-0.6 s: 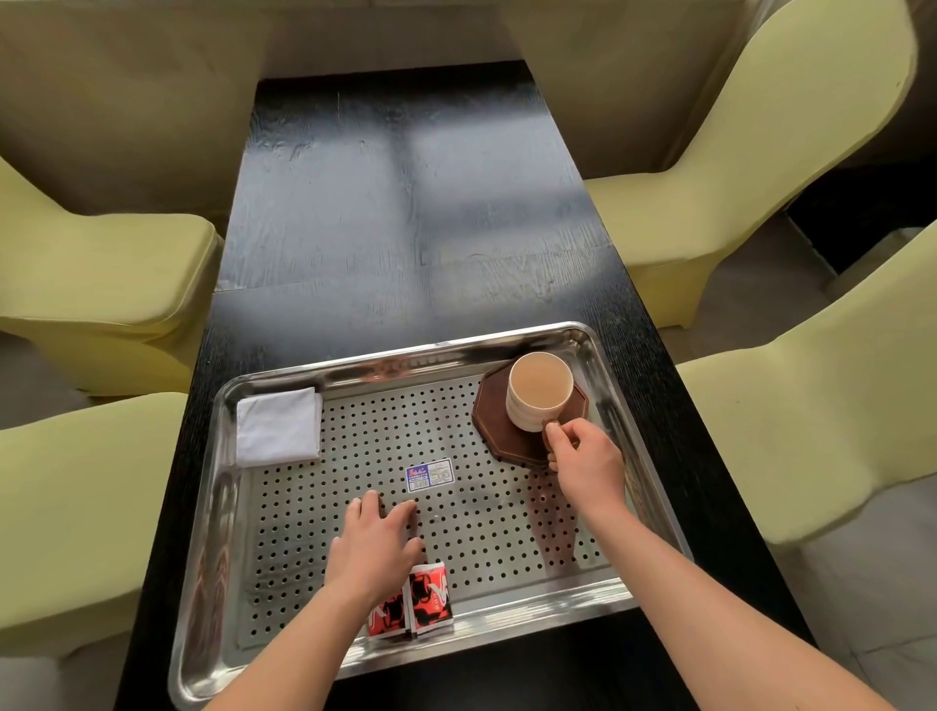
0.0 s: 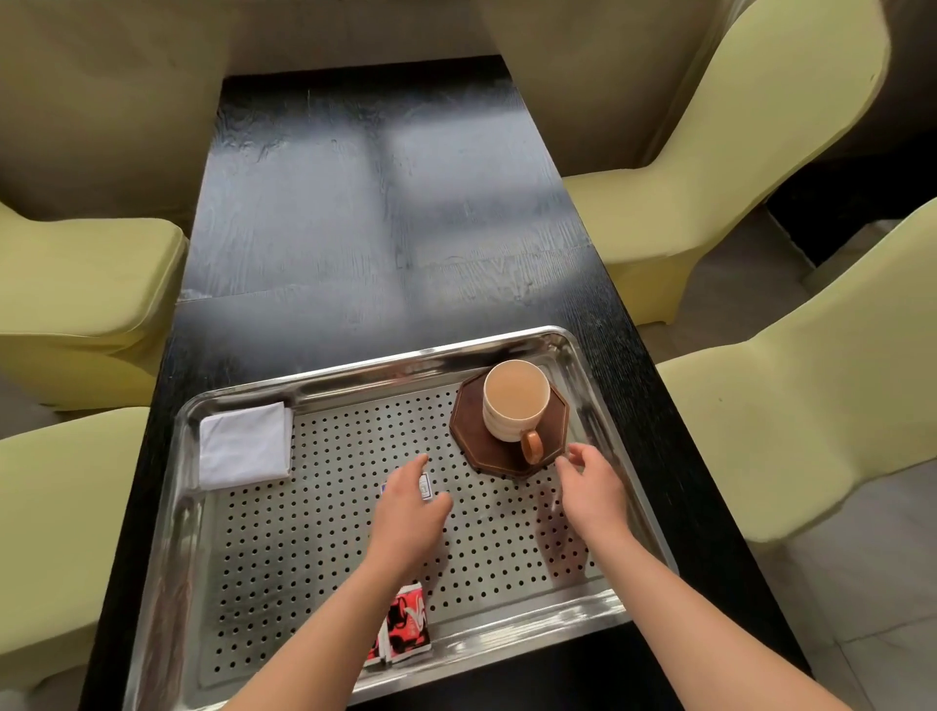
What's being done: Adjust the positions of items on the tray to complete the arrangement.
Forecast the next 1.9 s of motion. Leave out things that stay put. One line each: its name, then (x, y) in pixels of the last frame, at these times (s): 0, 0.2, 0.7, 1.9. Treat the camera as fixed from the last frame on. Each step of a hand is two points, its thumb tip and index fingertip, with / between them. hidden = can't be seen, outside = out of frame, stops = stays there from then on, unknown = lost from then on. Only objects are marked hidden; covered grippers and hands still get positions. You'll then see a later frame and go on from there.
octagonal wooden saucer: (508, 422) (509, 421) (514, 416) (521, 408)
left hand: (445, 490)/(426, 450) (468, 453)/(458, 424) (481, 456)/(485, 441) (488, 461)/(498, 420)
right hand: (561, 454)/(567, 442) (555, 453)/(563, 435) (551, 467)/(554, 457) (519, 434)/(533, 443)

